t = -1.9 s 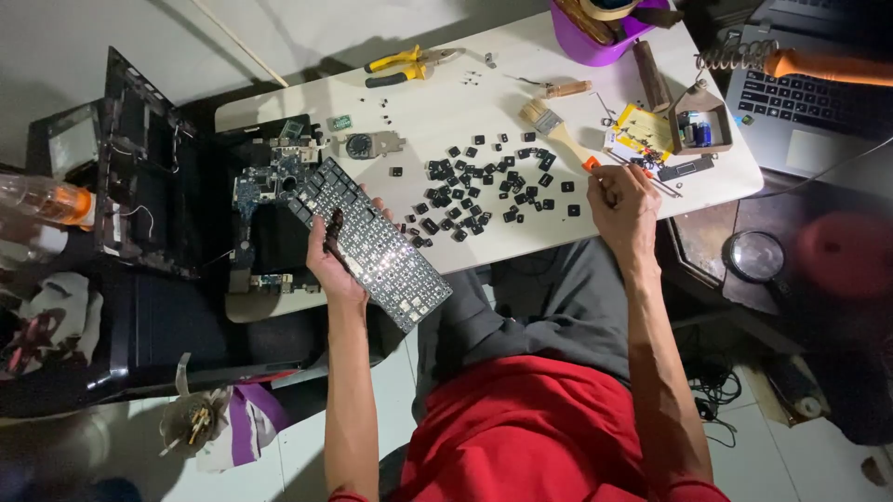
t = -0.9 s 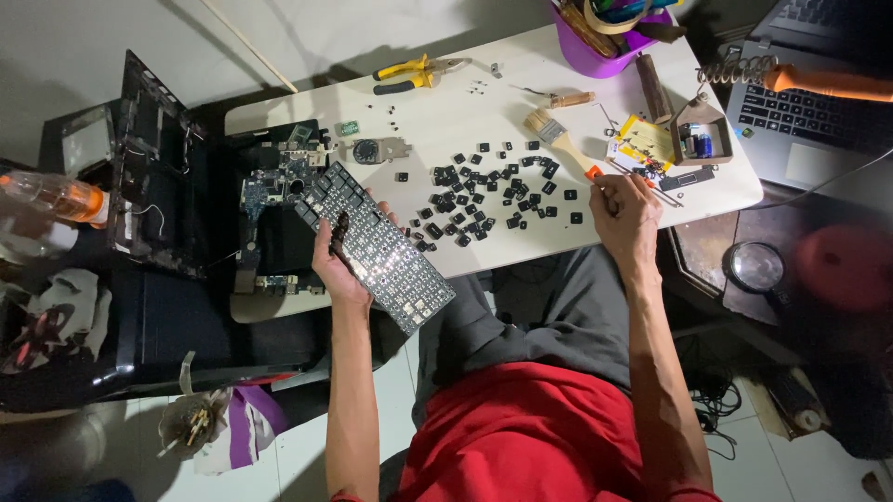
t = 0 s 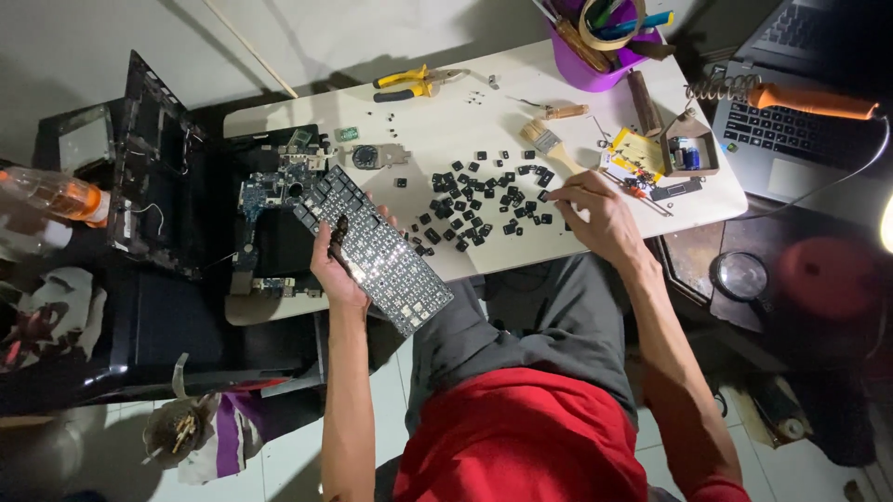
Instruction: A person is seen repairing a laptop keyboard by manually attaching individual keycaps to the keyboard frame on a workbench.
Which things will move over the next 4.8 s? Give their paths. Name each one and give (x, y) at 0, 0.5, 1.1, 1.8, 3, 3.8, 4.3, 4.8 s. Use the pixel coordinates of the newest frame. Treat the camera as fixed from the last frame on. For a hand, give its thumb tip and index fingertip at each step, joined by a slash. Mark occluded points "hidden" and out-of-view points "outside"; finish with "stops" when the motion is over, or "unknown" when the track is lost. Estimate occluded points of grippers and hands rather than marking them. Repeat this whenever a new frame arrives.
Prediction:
black laptop keyboard frame: (373, 251) (370, 253) (371, 251) (372, 251) (398, 260) (455, 282) stops
small black keycap: hidden hidden hidden hidden (489, 199) (507, 278) stops
left hand: (326, 222)/(366, 195) (324, 223)/(365, 197) (324, 222)/(364, 198) (325, 223)/(365, 196) (374, 244)/(373, 237) (452, 292)/(470, 268) (440, 287)/(453, 278) (456, 279)/(448, 277)
right hand: (558, 203)/(552, 194) (544, 192)/(535, 186) (556, 178)/(553, 172) (470, 183)/(473, 176) (493, 202)/(489, 199) (509, 286)/(511, 280) (503, 288)/(505, 285) (502, 289)/(508, 288)

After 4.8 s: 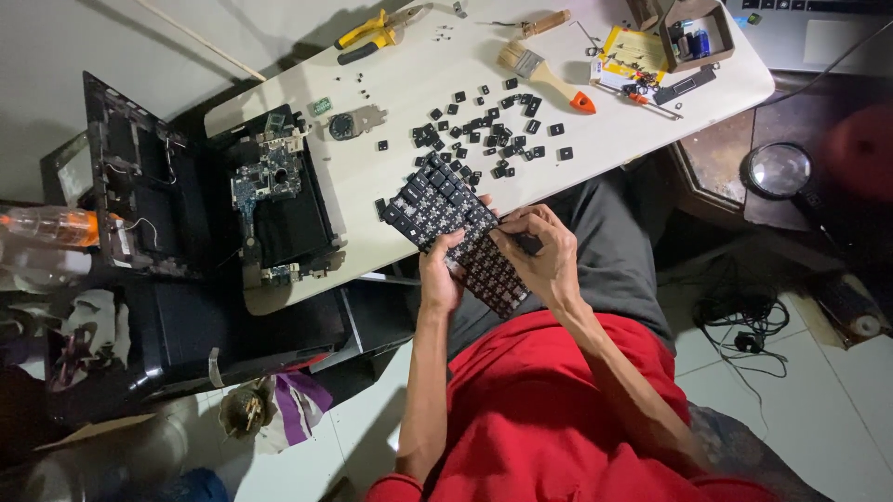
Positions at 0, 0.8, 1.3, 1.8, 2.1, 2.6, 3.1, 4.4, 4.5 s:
black laptop keyboard frame: (458, 237) (458, 238) (459, 241) (459, 247) (459, 248) (459, 254) (455, 250) (357, 222) (360, 226)
left hand: (458, 232)/(452, 231) (455, 235)/(451, 232) (454, 247)/(462, 237) (454, 249)/(460, 242) (462, 252)/(460, 239) (463, 249)/(441, 236) (451, 249)/(467, 221) (314, 196)/(338, 168) (315, 198)/(340, 171)
right hand: (497, 234)/(503, 232) (497, 237)/(504, 233) (494, 239)/(504, 234) (493, 243)/(505, 230) (492, 246)/(497, 237) (493, 251)/(497, 248) (488, 252)/(491, 242) (586, 194)/(610, 163) (586, 193)/(610, 164)

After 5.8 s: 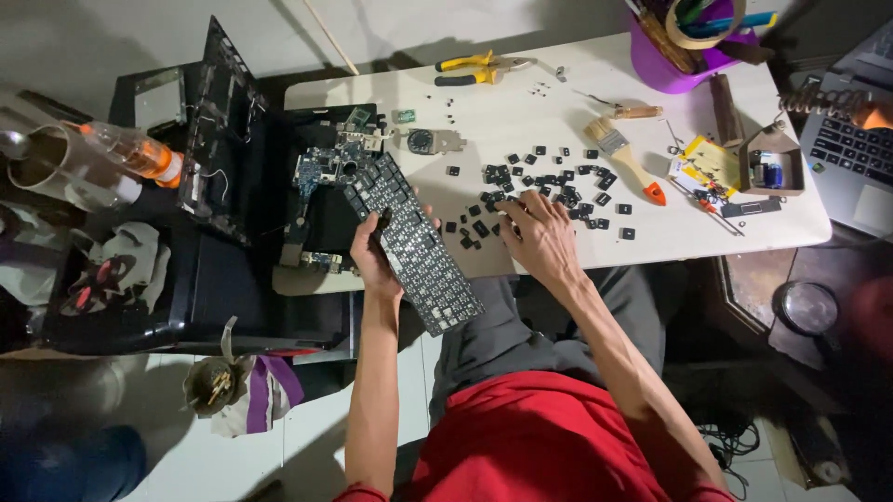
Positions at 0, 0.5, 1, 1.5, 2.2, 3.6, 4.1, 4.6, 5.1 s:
black laptop keyboard frame: (413, 244) (411, 244) (412, 242) (413, 241) (413, 242) (413, 241) (413, 242) (433, 254) (506, 299)
small black keycap: hidden hidden hidden hidden hidden hidden (530, 184) (549, 215) (579, 279)
left hand: (375, 212)/(410, 187) (375, 211)/(412, 186) (373, 208)/(409, 183) (373, 210)/(411, 184) (376, 211)/(413, 186) (378, 210)/(414, 187) (378, 211)/(410, 186) (409, 216)/(440, 199) (489, 272)/(495, 279)
right hand: (505, 217)/(500, 210) (502, 213)/(504, 205) (498, 208)/(502, 202) (501, 209)/(504, 201) (499, 212)/(507, 201) (505, 203)/(503, 199) (531, 198)/(528, 182) (552, 221)/(553, 206) (584, 279)/(581, 272)

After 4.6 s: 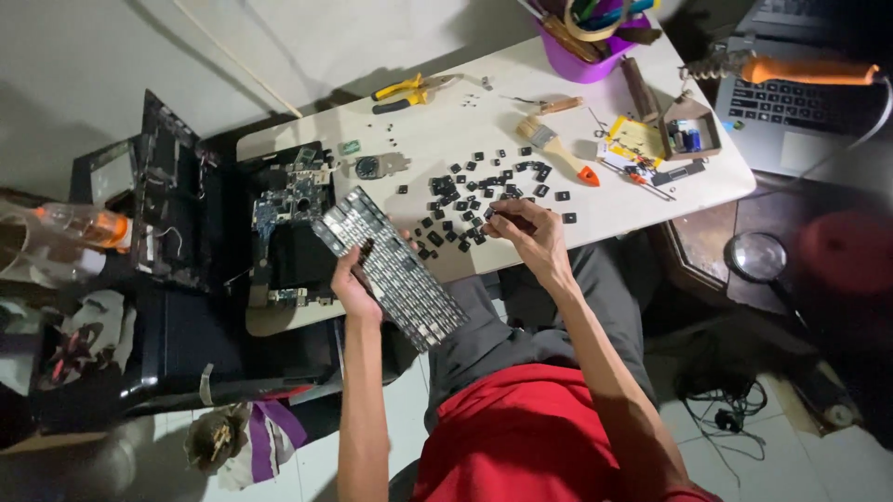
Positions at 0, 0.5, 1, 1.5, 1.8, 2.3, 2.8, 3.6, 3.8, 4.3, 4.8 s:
black laptop keyboard frame: (389, 269) (474, 301) (492, 307) (494, 308) (497, 308) (508, 307) (504, 306) (510, 308) (511, 307) (520, 308) (524, 308)
small black keycap: (488, 213) (526, 267) (528, 271) (521, 276) (520, 277) (520, 277) (521, 275) hidden hidden hidden hidden
left hand: (359, 238)/(388, 217) (453, 278)/(460, 284) (486, 282)/(479, 289) (483, 290)/(473, 282) (495, 300)/(463, 287) (514, 292)/(508, 288) (500, 300)/(473, 289) (490, 289)/(476, 282) (492, 291)/(479, 283) (507, 276)/(494, 285) (505, 270)/(494, 278)
right hand: (492, 218)/(491, 204) (529, 267)/(527, 261) (534, 279)/(535, 273) (525, 280)/(526, 271) (522, 280)/(524, 274) (522, 287)/(526, 279) (526, 282)/(526, 276) (621, 278)/(615, 256) (634, 262)/(613, 250) (514, 291)/(521, 279) (512, 290)/(525, 280)

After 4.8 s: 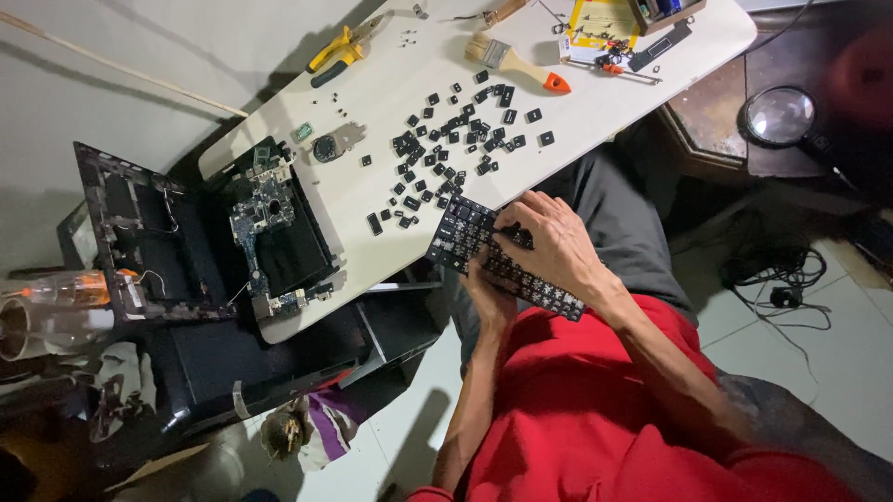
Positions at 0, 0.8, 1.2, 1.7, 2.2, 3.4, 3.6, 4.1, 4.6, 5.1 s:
black laptop keyboard frame: (511, 257) (463, 267) (379, 263) (365, 258) (378, 251) (357, 252) (353, 253) (356, 252) (366, 249) (365, 248)
left hand: (479, 223)/(475, 232) (429, 231)/(416, 236) (345, 255)/(348, 249) (334, 242)/(335, 231) (346, 242)/(349, 232) (317, 226)/(322, 221) (311, 217)/(317, 213) (315, 225)/(323, 220) (326, 234)/(329, 229) (323, 234)/(330, 226)
right hand: (496, 240)/(506, 226) (478, 168)/(469, 160) (456, 159)/(456, 159) (503, 135)/(497, 129) (565, 123)/(555, 121) (563, 128)/(556, 123) (564, 127)/(556, 123) (564, 127)/(556, 125) (564, 128)/(556, 125) (539, 121)/(539, 123)

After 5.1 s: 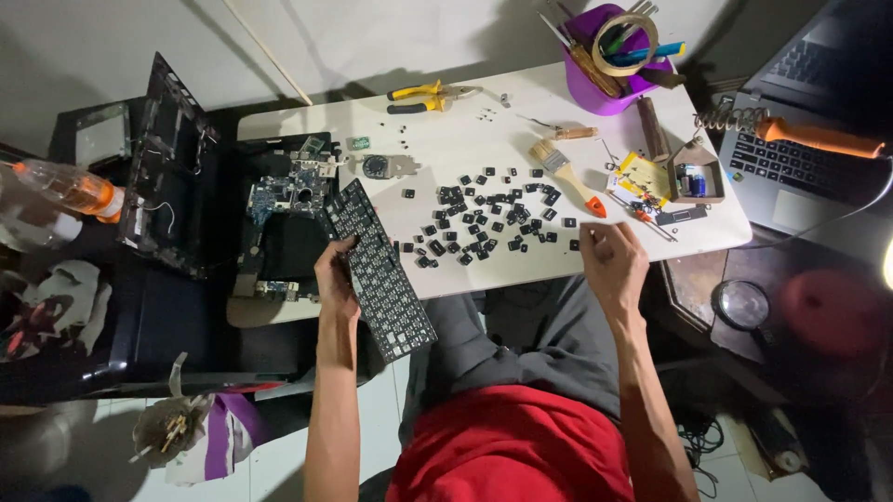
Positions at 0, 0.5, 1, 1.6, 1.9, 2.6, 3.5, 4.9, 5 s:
left hand: (348, 240)/(355, 236) (358, 225)/(362, 220) (352, 232)/(357, 228) (356, 230)/(362, 227) (357, 227)/(361, 225) (363, 216)/(365, 219) (360, 220)/(363, 220) (351, 234)/(354, 229) (350, 234)/(355, 229)
right hand: (585, 229)/(585, 230) (589, 231)/(585, 227) (582, 241)/(579, 237) (582, 241)/(578, 238) (581, 242)/(578, 238) (579, 241)/(578, 238) (580, 242)/(579, 240) (509, 270)/(495, 252) (508, 270)/(495, 249)

